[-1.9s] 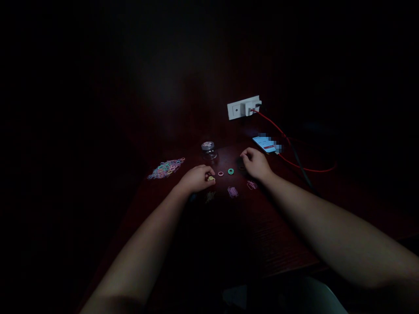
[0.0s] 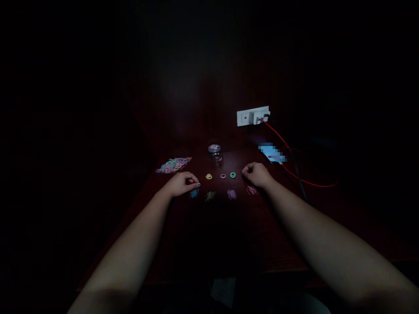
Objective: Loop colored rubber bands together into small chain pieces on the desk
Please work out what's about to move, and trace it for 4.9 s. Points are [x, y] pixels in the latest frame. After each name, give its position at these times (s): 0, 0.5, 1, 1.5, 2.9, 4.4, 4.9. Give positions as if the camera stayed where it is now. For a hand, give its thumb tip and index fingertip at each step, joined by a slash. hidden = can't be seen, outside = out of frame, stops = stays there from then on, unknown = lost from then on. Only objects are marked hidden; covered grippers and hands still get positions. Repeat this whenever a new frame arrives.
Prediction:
small purple loop: hidden hidden hidden hidden [217, 178] [221, 184] [222, 187]
left hand: [198, 183]/[198, 182] [185, 179]/[186, 178] [176, 182]/[177, 179] [187, 172]/[183, 169] [212, 179]/[210, 176] [219, 188]/[220, 181] [218, 187]/[221, 183]

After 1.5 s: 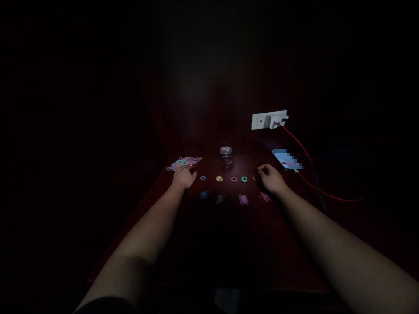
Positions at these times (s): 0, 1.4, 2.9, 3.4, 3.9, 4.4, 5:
small purple loop: hidden [229, 182] [233, 188] stops
left hand: [197, 172]/[193, 168] [224, 182]/[222, 178] [231, 192]/[232, 185] [230, 190]/[233, 187] [230, 190]/[235, 187] [230, 191]/[234, 189] [232, 192]/[233, 193]
right hand: [259, 173]/[258, 170] [236, 189]/[233, 180] [238, 187]/[236, 189] [238, 194]/[237, 196] [238, 191]/[237, 193] stops

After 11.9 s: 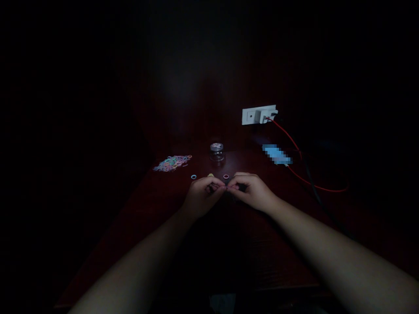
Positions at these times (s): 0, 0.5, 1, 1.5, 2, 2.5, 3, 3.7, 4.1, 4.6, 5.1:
small purple loop: [227, 188] [226, 187] [226, 189] [228, 190] [228, 190] [227, 188] [226, 185] [228, 186] [229, 188] [236, 193] [235, 194]
right hand: [228, 190]/[228, 192] [227, 191]/[227, 190] [229, 192]/[229, 193] [230, 195]/[230, 195] [227, 189]/[229, 197] [226, 192]/[229, 195] [228, 187]/[229, 187] [230, 185]/[231, 186] [231, 185]/[232, 188] [238, 189]/[237, 194] [238, 191]/[234, 193]

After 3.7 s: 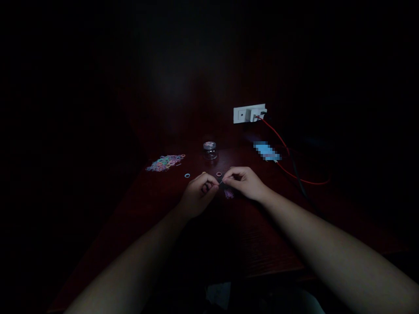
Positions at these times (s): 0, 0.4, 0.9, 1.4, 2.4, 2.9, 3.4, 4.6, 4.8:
small purple loop: [221, 182] [222, 184] [228, 190] [228, 191] stops
small pale purple loop: hidden hidden hidden hidden hidden hidden [174, 167] [222, 178] [223, 178]
left hand: [217, 187]/[217, 188] [219, 191]/[219, 191] [216, 190]/[218, 190] [216, 190]/[218, 190] [178, 172]/[179, 168] [176, 171]/[177, 168] [181, 167]/[175, 164] [218, 182]/[217, 176] [220, 182]/[220, 176]
right hand: [222, 181]/[224, 183] [223, 182]/[225, 185] [231, 185]/[230, 190] [231, 187]/[227, 189] [229, 182]/[226, 184] [234, 170]/[228, 171] [235, 169]/[228, 169] [227, 177]/[226, 178] [227, 178]/[227, 179]

